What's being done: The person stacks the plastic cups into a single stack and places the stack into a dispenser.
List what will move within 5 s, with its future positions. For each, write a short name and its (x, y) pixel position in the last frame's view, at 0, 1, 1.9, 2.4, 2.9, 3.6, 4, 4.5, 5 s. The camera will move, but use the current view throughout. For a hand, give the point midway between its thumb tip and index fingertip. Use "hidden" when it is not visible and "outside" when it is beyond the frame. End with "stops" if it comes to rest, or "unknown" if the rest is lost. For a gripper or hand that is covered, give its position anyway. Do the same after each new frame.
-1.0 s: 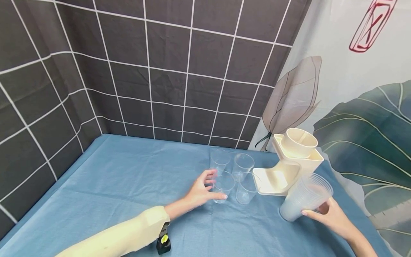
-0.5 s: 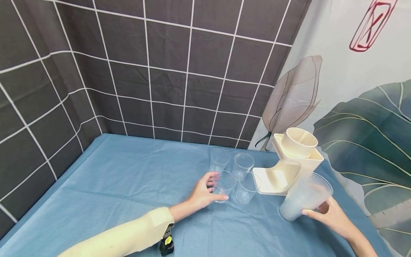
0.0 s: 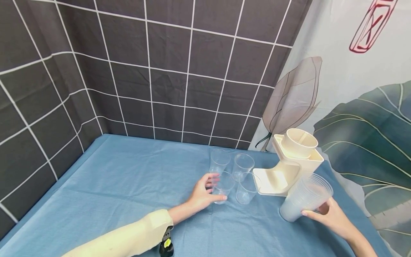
clear plastic cup: (222, 188) (220, 188) (235, 183) (249, 180) (264, 177) (282, 171) (291, 169) (306, 166) (318, 159)
left hand: (225, 186) (223, 186) (238, 180) (254, 177) (267, 174) (284, 168) (293, 165) (304, 162) (315, 158)

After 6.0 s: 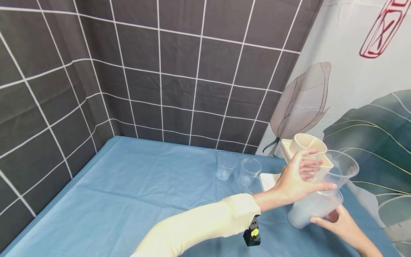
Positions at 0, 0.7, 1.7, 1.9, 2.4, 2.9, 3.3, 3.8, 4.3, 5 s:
clear plastic cup: (335, 172) (337, 177) (324, 197) (322, 198) (321, 199) hidden hidden hidden hidden hidden
left hand: (330, 167) (334, 172) (329, 187) (329, 189) (326, 187) (322, 189) (311, 190) (285, 186) (250, 180) (219, 169)

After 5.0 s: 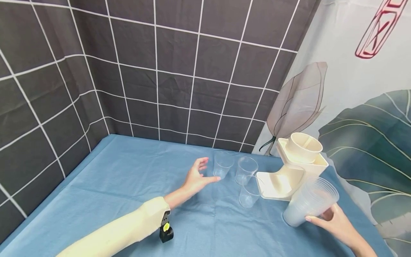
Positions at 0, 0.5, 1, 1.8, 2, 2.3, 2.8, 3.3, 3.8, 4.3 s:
clear plastic cup: (222, 166) (222, 166) (223, 165) (224, 166) (224, 167) (222, 169) (218, 172) (222, 172) (230, 172) (243, 172)
left hand: (216, 168) (219, 162) (225, 163) (226, 165) (225, 165) (223, 167) (220, 168) (224, 168) (233, 166) (246, 168)

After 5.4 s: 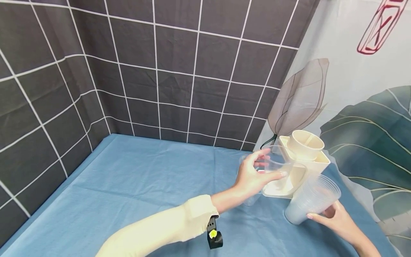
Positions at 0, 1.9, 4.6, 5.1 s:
clear plastic cup: (278, 167) (327, 168) (320, 194) hidden
left hand: (282, 161) (325, 163) (323, 182) (319, 180)

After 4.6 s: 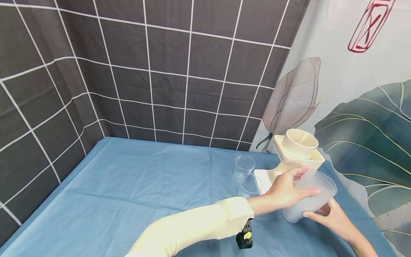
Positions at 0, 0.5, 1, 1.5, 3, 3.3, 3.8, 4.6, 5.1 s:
left hand: (317, 180) (314, 178) (305, 179) (283, 180) (249, 184) (252, 187) (253, 188) (252, 189) (255, 191)

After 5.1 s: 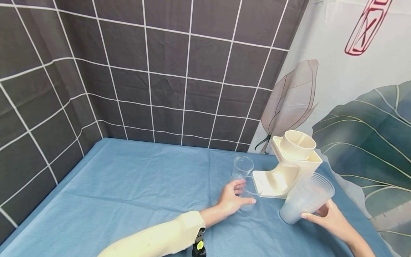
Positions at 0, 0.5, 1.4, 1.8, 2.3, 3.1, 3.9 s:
clear plastic cup: (250, 194) (258, 199) (270, 193) (278, 187) (290, 179) (309, 161) (325, 162)
left hand: (254, 192) (259, 194) (272, 187) (279, 181) (289, 171) (305, 155) (320, 158)

